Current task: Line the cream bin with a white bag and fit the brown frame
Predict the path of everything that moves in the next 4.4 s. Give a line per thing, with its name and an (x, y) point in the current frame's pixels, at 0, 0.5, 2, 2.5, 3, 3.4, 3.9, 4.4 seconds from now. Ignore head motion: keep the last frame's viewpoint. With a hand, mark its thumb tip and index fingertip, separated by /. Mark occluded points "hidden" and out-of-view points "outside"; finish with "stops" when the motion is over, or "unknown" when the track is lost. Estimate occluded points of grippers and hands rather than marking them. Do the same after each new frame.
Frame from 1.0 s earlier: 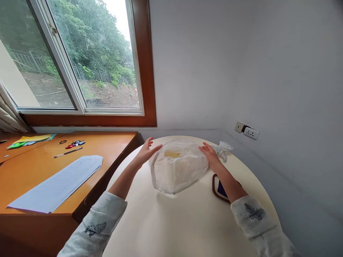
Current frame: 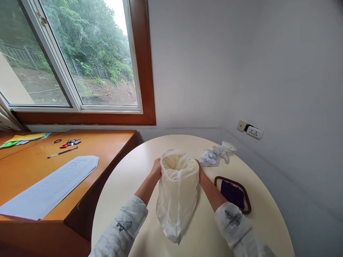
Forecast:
left hand: (168, 156)/(169, 156) (159, 160)/(151, 155) (177, 201)/(171, 171) (170, 202)/(170, 171) (180, 189)/(166, 161) (181, 193)/(168, 165) (179, 202)/(177, 175) (171, 199)/(166, 166)
right hand: (187, 157)/(184, 163) (198, 161)/(199, 156) (185, 195)/(187, 176) (189, 198)/(189, 177) (184, 189)/(187, 172) (182, 193)/(185, 175) unknown

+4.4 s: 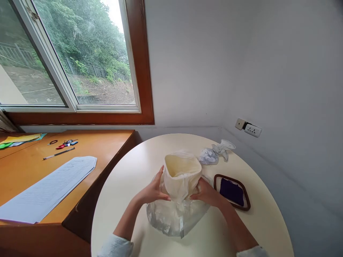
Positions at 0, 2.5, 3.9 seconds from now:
left hand: (171, 199)/(165, 165) (181, 183)/(181, 181) (183, 208)/(180, 191)
right hand: (191, 199)/(190, 175) (177, 170)/(177, 173) (182, 184)/(181, 184)

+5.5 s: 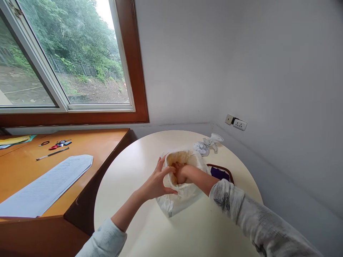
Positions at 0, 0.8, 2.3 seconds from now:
right hand: (179, 188)/(169, 173) (180, 185)/(180, 186) unknown

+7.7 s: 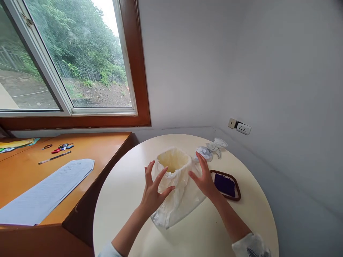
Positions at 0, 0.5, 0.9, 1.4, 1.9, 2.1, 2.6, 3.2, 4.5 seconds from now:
white plastic bag: (177, 188) (173, 186) (174, 183) (176, 184) (174, 187) (172, 185) (172, 188) (171, 194) (179, 207)
left hand: (170, 184)/(167, 168) (173, 187)/(159, 166) (165, 194)/(159, 173) (172, 171)/(156, 152) unknown
right hand: (190, 171)/(196, 153) (182, 181)/(191, 160) (183, 182)/(193, 161) (190, 156)/(191, 146) (196, 162)/(193, 155) (195, 151)/(189, 148) (186, 152)/(181, 150) (185, 163)/(182, 154) (168, 182)/(170, 186)

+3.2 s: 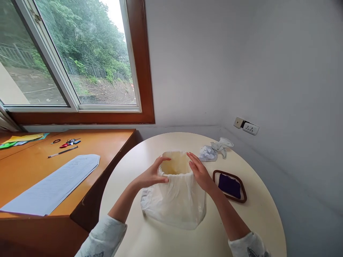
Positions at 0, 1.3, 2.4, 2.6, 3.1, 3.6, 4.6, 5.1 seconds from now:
white plastic bag: (175, 193) (183, 205) (178, 189) stops
brown frame: (230, 186) (230, 186) (230, 185) (229, 183) (226, 159) (182, 135) (175, 154) (171, 169)
right hand: (190, 162)/(187, 153) (173, 181)/(175, 184) (230, 196)/(224, 195) (229, 194)/(224, 192) (230, 172)/(225, 170) (185, 151)/(179, 150) (189, 147)/(184, 138) (181, 155)/(175, 148)

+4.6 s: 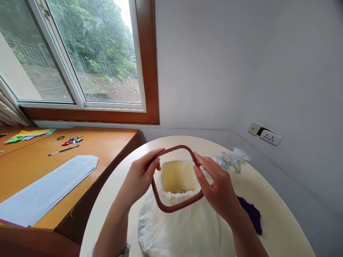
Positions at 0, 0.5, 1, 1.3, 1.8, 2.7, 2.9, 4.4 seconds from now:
brown frame: (178, 178) (171, 203) (181, 179) (179, 174) (181, 178) stops
left hand: (160, 159)/(163, 150) (172, 173)/(178, 169) (161, 164)/(164, 152) (166, 172)/(168, 159) (168, 189)/(170, 168) stops
right hand: (198, 168)/(192, 154) (186, 180)/(179, 168) (201, 169)/(198, 153) (200, 171)/(195, 161) (202, 172)/(195, 170) (202, 172)/(195, 167) stops

